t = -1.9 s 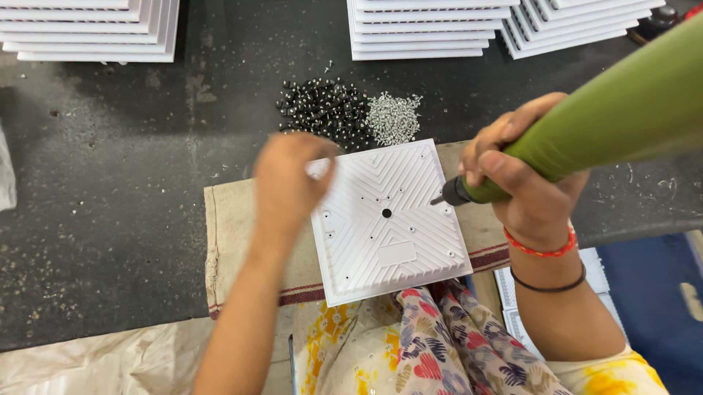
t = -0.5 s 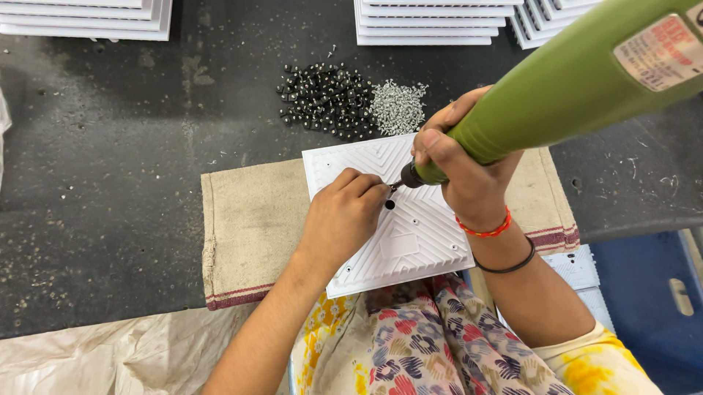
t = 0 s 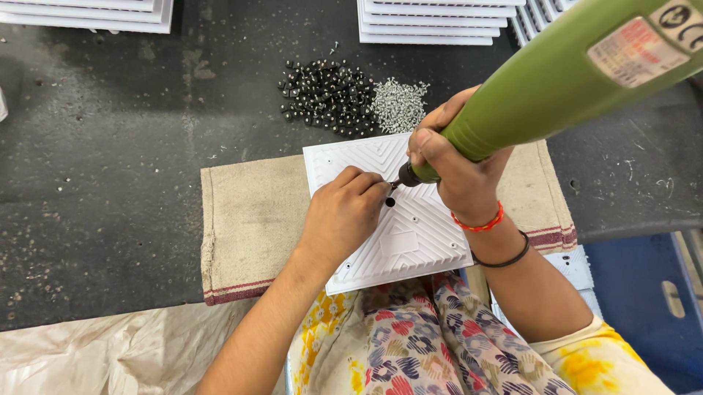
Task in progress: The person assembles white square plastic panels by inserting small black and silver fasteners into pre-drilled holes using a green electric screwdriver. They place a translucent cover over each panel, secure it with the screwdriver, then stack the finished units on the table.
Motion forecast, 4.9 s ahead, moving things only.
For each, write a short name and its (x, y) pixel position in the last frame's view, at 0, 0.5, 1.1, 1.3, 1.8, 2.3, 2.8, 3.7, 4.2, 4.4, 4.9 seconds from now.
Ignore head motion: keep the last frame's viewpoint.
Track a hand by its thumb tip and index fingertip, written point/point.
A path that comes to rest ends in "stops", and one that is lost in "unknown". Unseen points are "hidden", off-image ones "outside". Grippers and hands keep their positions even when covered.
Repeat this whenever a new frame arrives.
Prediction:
green electric screwdriver: (555, 82) (540, 76) (507, 76) (534, 57) (630, 42) (655, 23) (638, 37) (667, 25) stops
white square ribbed plastic panel: (389, 211) (390, 212) (390, 215) (392, 209) (410, 197) (414, 197) (409, 240) (355, 219) stops
translucent square cover: hidden hidden hidden hidden hidden hidden hidden hidden hidden outside (255, 209)
small black clip fastener: (392, 185) (387, 187) (387, 187) (387, 187) (389, 154) (392, 156) hidden hidden hidden hidden hidden
left hand: (376, 198)/(384, 189) (351, 187)/(357, 169) (357, 196)/(357, 170) (386, 279)/(372, 207) (351, 250)/(370, 194) (354, 251)/(371, 195) (324, 207)/(325, 174) outside outside (8, 191)/(0, 189) (236, 303)/(206, 319)
right hand: (423, 130)/(446, 115) (421, 126)/(443, 113) (403, 134)/(423, 114) (437, 99)/(459, 80) outside/(636, 18) outside/(652, 8) (684, 24)/(646, 25) (516, 165)/(513, 168) (514, 161)/(507, 165) (515, 164)/(506, 169) (456, 218)/(460, 204)

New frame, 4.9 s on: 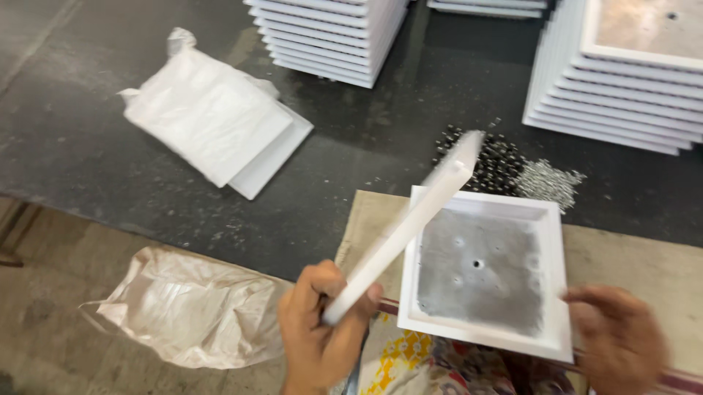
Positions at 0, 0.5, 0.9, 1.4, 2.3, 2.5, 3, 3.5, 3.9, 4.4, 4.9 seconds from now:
white square ribbed plastic panel: (483, 269) (483, 269) (493, 261) (490, 251) stops
translucent square cover: (406, 228) (570, 289) (484, 243) (482, 256) (487, 256) (489, 254) (490, 253) (490, 254) (488, 245) (485, 237) (476, 237)
left hand: (370, 293)/(347, 295) (446, 306)/(438, 285) (419, 251)/(406, 225) (454, 260)/(432, 218) (478, 266)/(463, 222) (479, 266)/(463, 222) (479, 266)/(464, 223) (480, 267)/(465, 222) (473, 266)/(462, 222) (453, 261)/(443, 220) (442, 259)/(432, 221)
right hand: (587, 308)/(596, 296) (626, 292)/(644, 252) (538, 262)/(557, 222) (486, 283)/(508, 224) (488, 298)/(505, 240) (488, 298)/(506, 239) (489, 299)/(508, 241) (492, 299)/(510, 241) (494, 299)/(516, 240) (501, 300)/(520, 243) (502, 302)/(519, 244)

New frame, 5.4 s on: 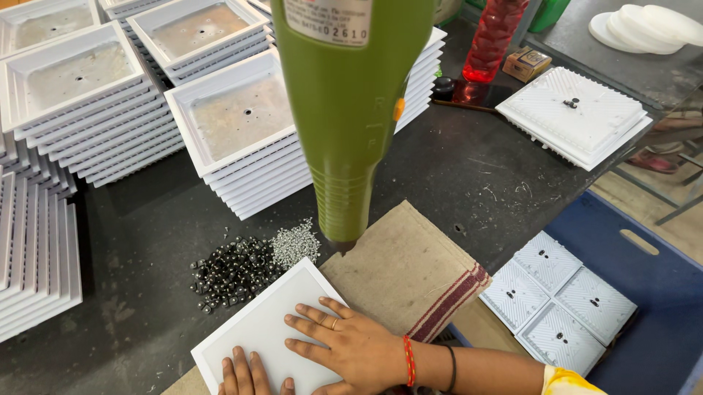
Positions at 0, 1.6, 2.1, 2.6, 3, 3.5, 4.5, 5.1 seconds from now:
white square ribbed plastic panel: (283, 346) (283, 346) (307, 310) (306, 358) (311, 389) (295, 374) (303, 362) (322, 351)
translucent square cover: (279, 343) (298, 314) (304, 313) hidden hidden hidden hidden hidden
small black clip fastener: hidden hidden hidden hidden (276, 373) (259, 362) (268, 366) (285, 365)
right hand: outside/(290, 341) (313, 357)/(295, 332) (345, 361)/(334, 326) (362, 394)/(356, 305) (375, 368)/(357, 340) (371, 249)/(336, 260) (219, 241)/(220, 243) (217, 247)/(215, 248)

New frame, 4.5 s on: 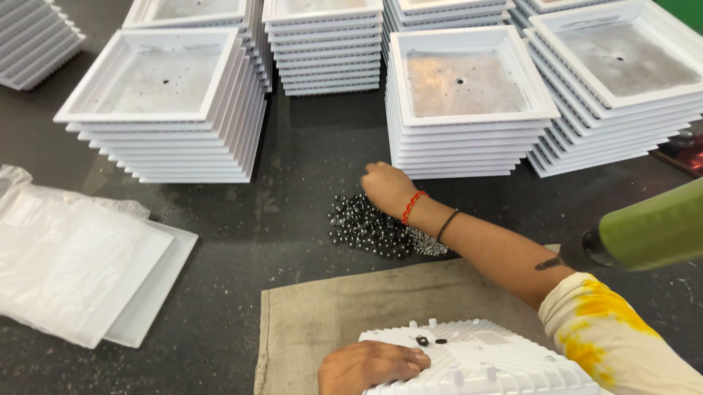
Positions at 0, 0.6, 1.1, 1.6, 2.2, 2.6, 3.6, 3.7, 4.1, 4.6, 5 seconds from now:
white square ribbed plastic panel: (467, 362) (474, 358) (473, 354) (466, 349) (470, 357) (467, 367) (433, 333) (433, 332) (433, 329) (434, 322) (446, 322)
small black clip fastener: (422, 340) (427, 345) (431, 342) (429, 338) (430, 340) (419, 332) (407, 303) (406, 299) (408, 297) hidden hidden
left hand: (403, 380)/(408, 371) (409, 376)/(411, 370) (419, 379)/(419, 379) (418, 376)/(420, 375) (415, 382)/(417, 376) (405, 381)/(405, 361) (422, 352)/(390, 314) (419, 350)/(391, 315) (411, 352)/(392, 313) (415, 343)/(393, 308) (419, 344)/(391, 310)
right hand: (374, 187)/(373, 189) (369, 191)/(366, 191) (352, 174)/(349, 177) (370, 188)/(360, 186) (378, 185)/(372, 187) (447, 222)/(447, 213) (475, 343)/(459, 338) (484, 341)/(461, 338) (491, 340)/(464, 334) (489, 334)/(465, 336) (591, 273)/(596, 239)

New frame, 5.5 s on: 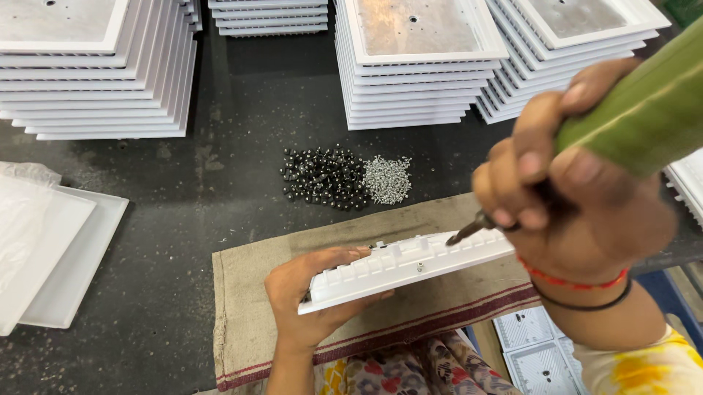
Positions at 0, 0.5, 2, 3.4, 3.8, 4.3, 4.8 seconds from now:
green electric screwdriver: (626, 126) (603, 138) (669, 128) (623, 153) stops
white square ribbed plastic panel: (412, 267) (405, 265) (421, 302) (410, 292) (418, 284) stops
small black clip fastener: hidden hidden (371, 267) (415, 255) (412, 248) (411, 244) (409, 243)
small silver screw: (421, 267) (422, 266) (456, 326) hidden hidden hidden hidden
left hand: (382, 288)/(351, 256) (384, 286)/(354, 254) (388, 347)/(376, 315) (388, 333)/(373, 297) (384, 322)/(364, 289) (384, 319)/(364, 284) (392, 319)/(369, 288)
right hand: (579, 164)/(582, 120) (519, 203)/(523, 151) (613, 159)/(626, 100) (481, 309)/(443, 269) (443, 184)/(438, 176) (424, 181)/(422, 174) (456, 175)/(454, 169)

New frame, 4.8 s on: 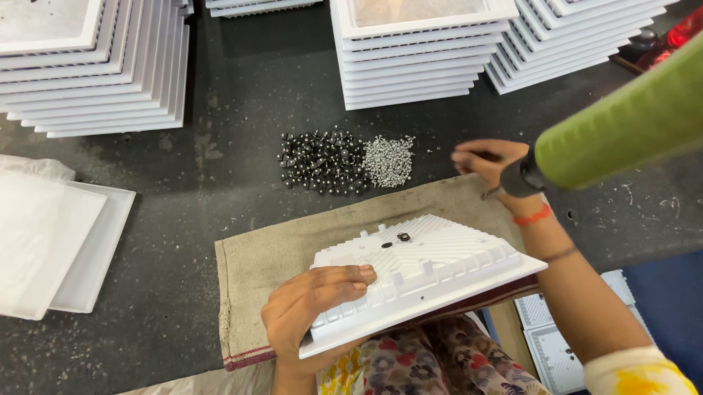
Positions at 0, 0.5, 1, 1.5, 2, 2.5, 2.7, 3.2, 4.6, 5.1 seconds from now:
green electric screwdriver: (624, 126) (624, 126) (624, 126) (624, 126) (656, 92) (665, 251) (662, 242) (647, 201) (591, 80) (423, 37)
white square ribbed plastic panel: (415, 280) (405, 281) (392, 285) (388, 286) (415, 275) (406, 271) (404, 270) (400, 265) (422, 318) (550, 320)
small black clip fastener: (403, 237) (411, 241) (408, 240) (405, 240) (403, 239) (401, 239) (400, 238) hidden (426, 270) hidden
small silver screw: hidden (436, 277) (416, 297) (418, 292) (427, 281) (427, 277) (425, 275) (424, 265) outside hidden
left hand: (385, 318)/(360, 286) (381, 317)/(363, 281) (388, 313)/(359, 276) (389, 310)/(358, 273) (388, 305)/(360, 272) (385, 301)/(360, 267) (387, 299)/(361, 267) (383, 292)/(359, 260) outside (435, 312)/(419, 263)
right hand: (463, 158)/(461, 150) (474, 274)/(456, 275) (445, 291)/(423, 300) (442, 289)/(420, 293) (580, 128)/(598, 110) (661, 286)/(657, 214) (630, 285)/(636, 218) (547, 257)/(573, 190) (622, 164)/(690, 93) (616, 382)/(609, 349)

